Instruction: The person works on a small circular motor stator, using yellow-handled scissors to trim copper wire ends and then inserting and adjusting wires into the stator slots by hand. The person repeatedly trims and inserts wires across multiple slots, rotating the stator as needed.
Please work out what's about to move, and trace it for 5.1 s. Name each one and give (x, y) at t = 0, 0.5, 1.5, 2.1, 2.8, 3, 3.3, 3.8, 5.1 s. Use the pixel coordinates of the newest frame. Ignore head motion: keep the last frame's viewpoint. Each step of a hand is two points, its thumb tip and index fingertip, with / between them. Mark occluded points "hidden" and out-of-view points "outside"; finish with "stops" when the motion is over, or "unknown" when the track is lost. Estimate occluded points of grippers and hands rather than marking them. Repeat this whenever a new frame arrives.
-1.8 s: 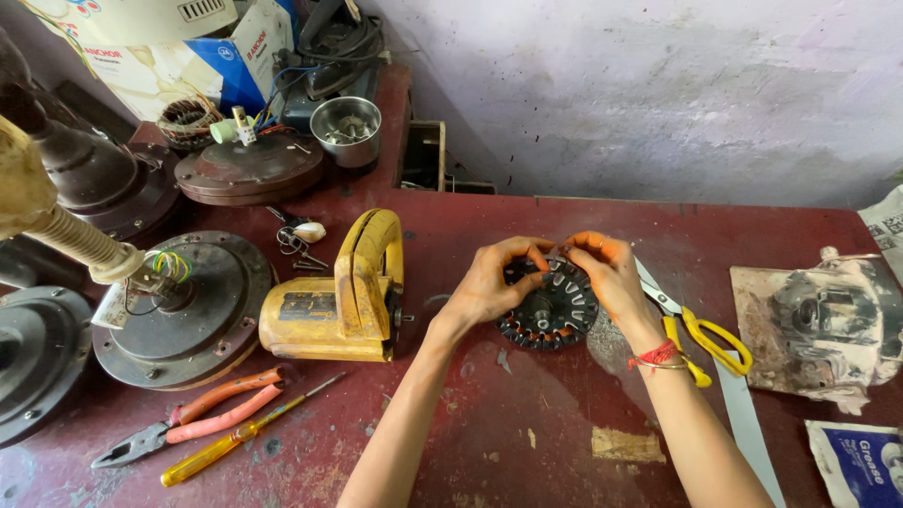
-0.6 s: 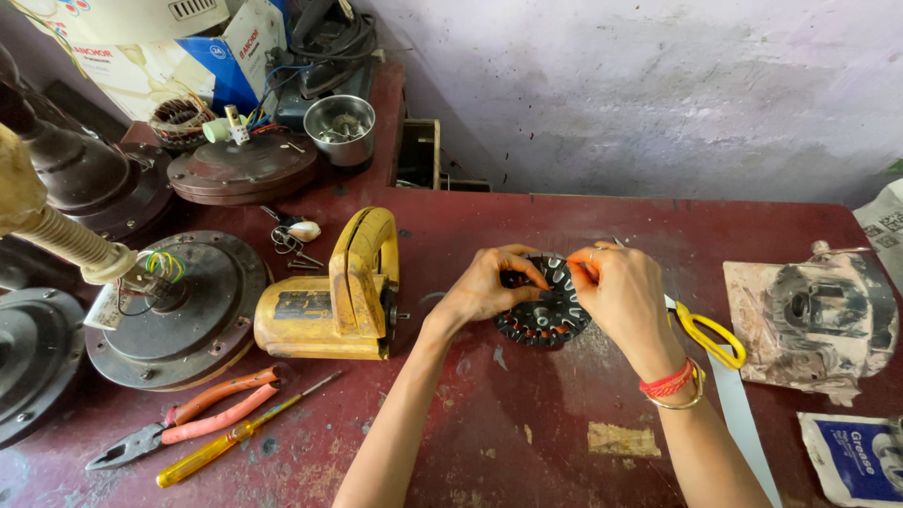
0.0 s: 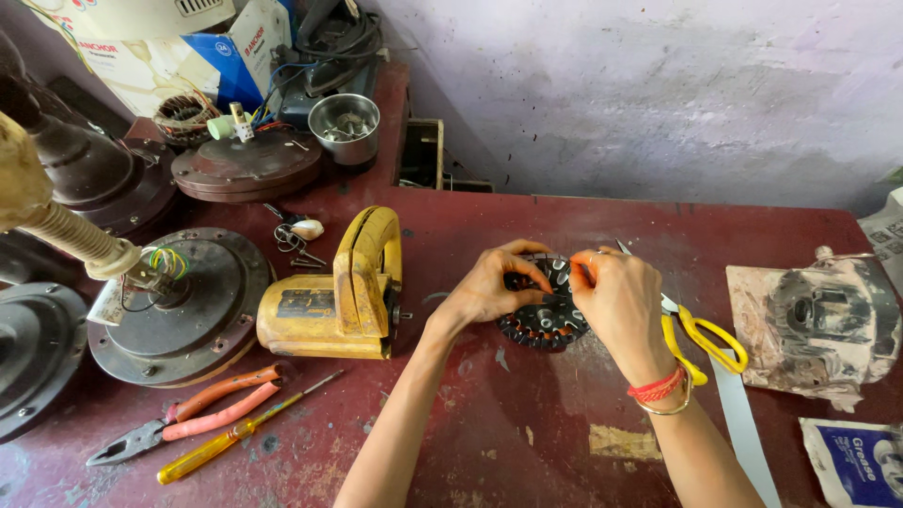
thin copper wire: (567, 264) (569, 265) (572, 268) (551, 290) (551, 287) (542, 287) (534, 263) (547, 252) (549, 311)
right hand: (576, 267)/(576, 261) (583, 271)/(580, 266) (580, 268)/(580, 267) (565, 292)/(563, 289) (562, 286)/(560, 281) (551, 290)/(549, 284) (545, 267)/(538, 254) (554, 257)/(550, 247) (560, 319)/(553, 318)

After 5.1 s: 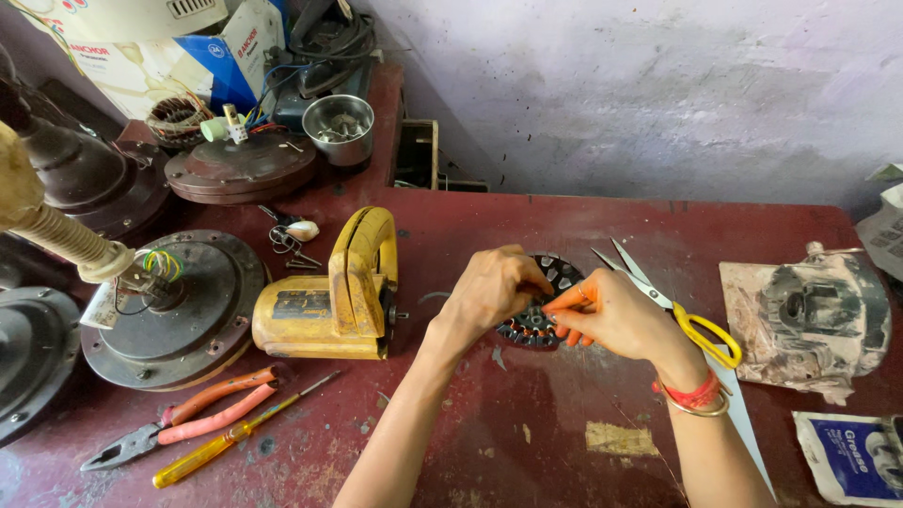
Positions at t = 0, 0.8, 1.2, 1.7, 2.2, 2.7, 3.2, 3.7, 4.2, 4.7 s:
thin copper wire: (545, 308) (578, 336) (555, 261) (538, 291) (544, 291) (537, 274) (544, 284) (541, 268) (530, 281) (534, 279)
left hand: (526, 293)/(546, 286) (520, 284)/(536, 274) (510, 290)/(534, 282) (511, 288)/(532, 279) (511, 287)/(528, 278) (522, 288)/(536, 282) (522, 280)/(530, 267) (524, 291)/(521, 269) (517, 296)/(534, 262) (517, 278)/(515, 228)
right hand: (556, 316)/(549, 315) (571, 250)/(564, 256) (564, 253)/(564, 253) (547, 297)/(548, 302) (560, 282)/(557, 285) (544, 277)/(544, 271) (552, 289)/(566, 284) (547, 269)/(551, 269) (537, 282)/(540, 281) (541, 281)/(545, 280)

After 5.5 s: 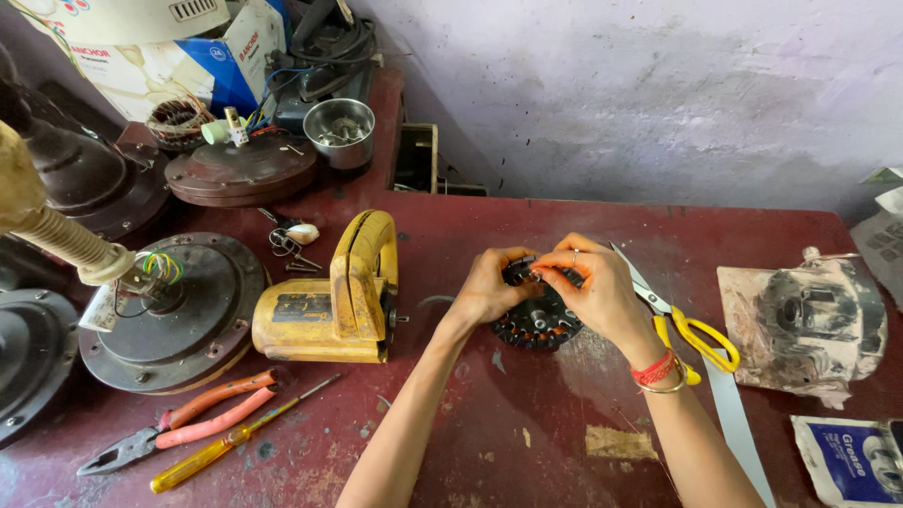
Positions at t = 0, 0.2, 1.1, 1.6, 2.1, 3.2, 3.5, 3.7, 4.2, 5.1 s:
thin copper wire: (532, 268) (536, 259) (544, 256) (541, 249) (564, 257) (560, 265) (550, 281) (543, 283) (529, 276) (539, 265)
left hand: (542, 290)/(540, 262) (546, 292)/(548, 242) (537, 283)/(545, 252) (540, 281)/(543, 230) (543, 283)/(546, 260) (538, 287)/(550, 262) (536, 289)/(542, 272) (541, 299)/(549, 265) (553, 293)/(551, 265) (538, 273)/(546, 253)
right hand: (541, 272)/(539, 261) (543, 264)/(540, 253) (552, 259)/(549, 252) (552, 246)/(545, 248) (574, 265)/(566, 260) (574, 270)/(569, 268) (565, 291)/(564, 289) (559, 287)/(554, 284) (543, 278)/(535, 269) (548, 268)/(546, 262)

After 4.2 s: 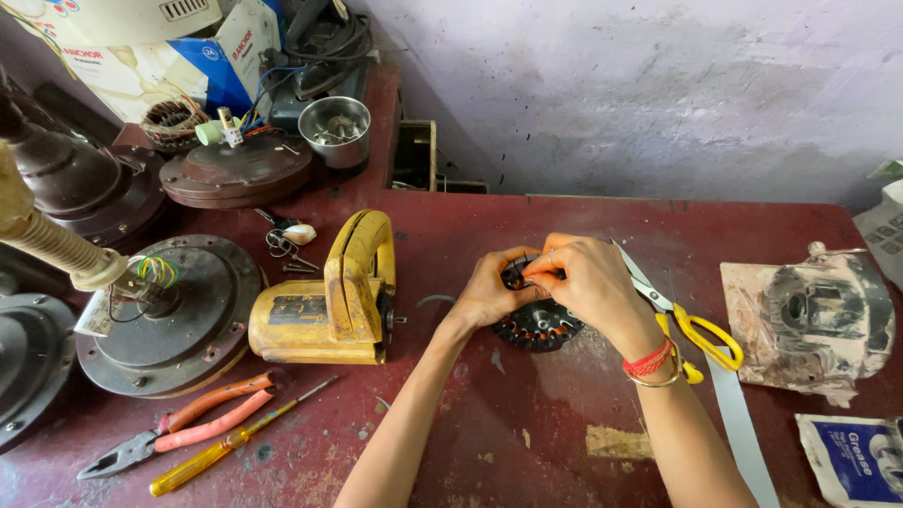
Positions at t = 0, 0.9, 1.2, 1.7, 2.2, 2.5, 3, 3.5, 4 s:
thin copper wire: (523, 275) (533, 264) (543, 254) (547, 249) (644, 372) (647, 378) (647, 391) stops
left hand: (549, 291)/(547, 263) (533, 271)/(541, 251) (529, 274)/(540, 257) (534, 277)/(535, 267) (533, 275)/(536, 266) (538, 273)/(540, 262) (546, 288)/(542, 267) (551, 305)/(553, 242) (546, 300)/(549, 268)
right hand: (537, 276)/(529, 268) (542, 266)/(540, 260) (548, 253)/(550, 249) (552, 246)/(552, 242) (559, 255)/(561, 249) (555, 256)/(552, 249) (568, 304)/(565, 296) (564, 314)/(559, 306) (575, 301)/(569, 293)

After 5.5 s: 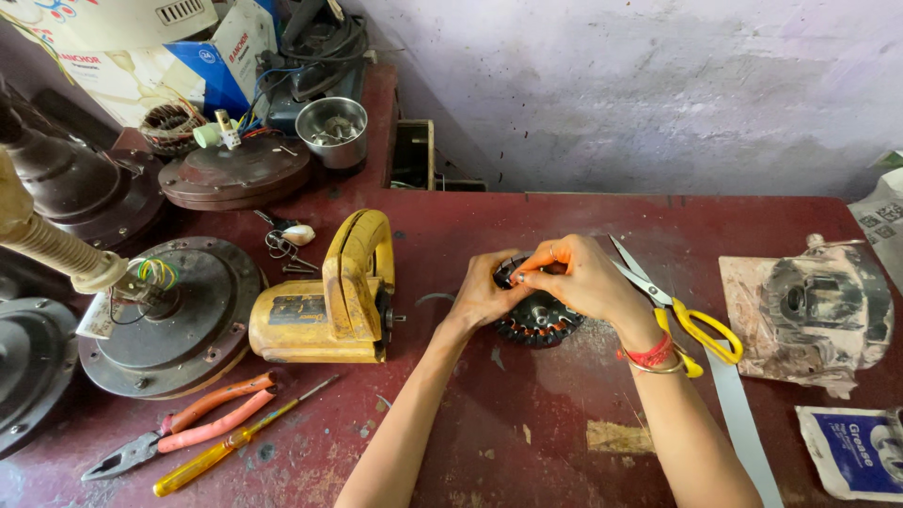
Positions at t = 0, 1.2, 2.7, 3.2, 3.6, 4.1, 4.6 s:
thin copper wire: (518, 278) (535, 245) (627, 351) (649, 364) (648, 377) (638, 377) (527, 285)
left hand: (538, 283)/(524, 255) (533, 278)/(531, 273) (534, 277)/(535, 269) (534, 278)/(534, 272) (534, 278)/(535, 269) stops
right hand: (526, 282)/(518, 277) (544, 241)/(541, 236) (567, 260)/(563, 254) (581, 253)/(577, 248) (565, 270)/(567, 261) (549, 302)/(547, 293) (538, 283)/(532, 274)

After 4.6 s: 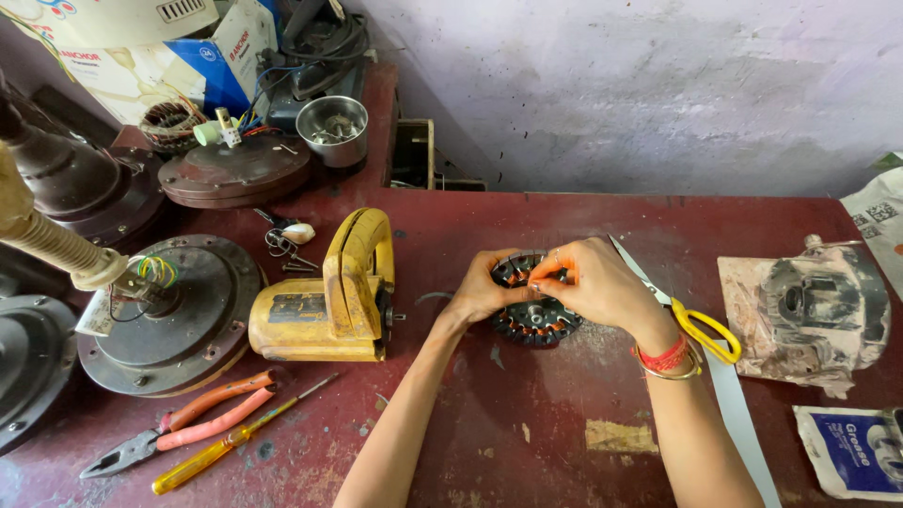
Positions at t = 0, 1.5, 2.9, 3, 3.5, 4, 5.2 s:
thin copper wire: (531, 285) (540, 241) (602, 264) (597, 255) (579, 238) (573, 242) (585, 301)
left hand: (540, 295)/(541, 264) (537, 279)/(530, 276) stops
right hand: (542, 283)/(536, 274) (550, 229)/(548, 223) (613, 265)/(608, 263) (607, 258)/(605, 254) (584, 235)/(586, 230) (584, 239)/(582, 232) (592, 310)/(604, 327)

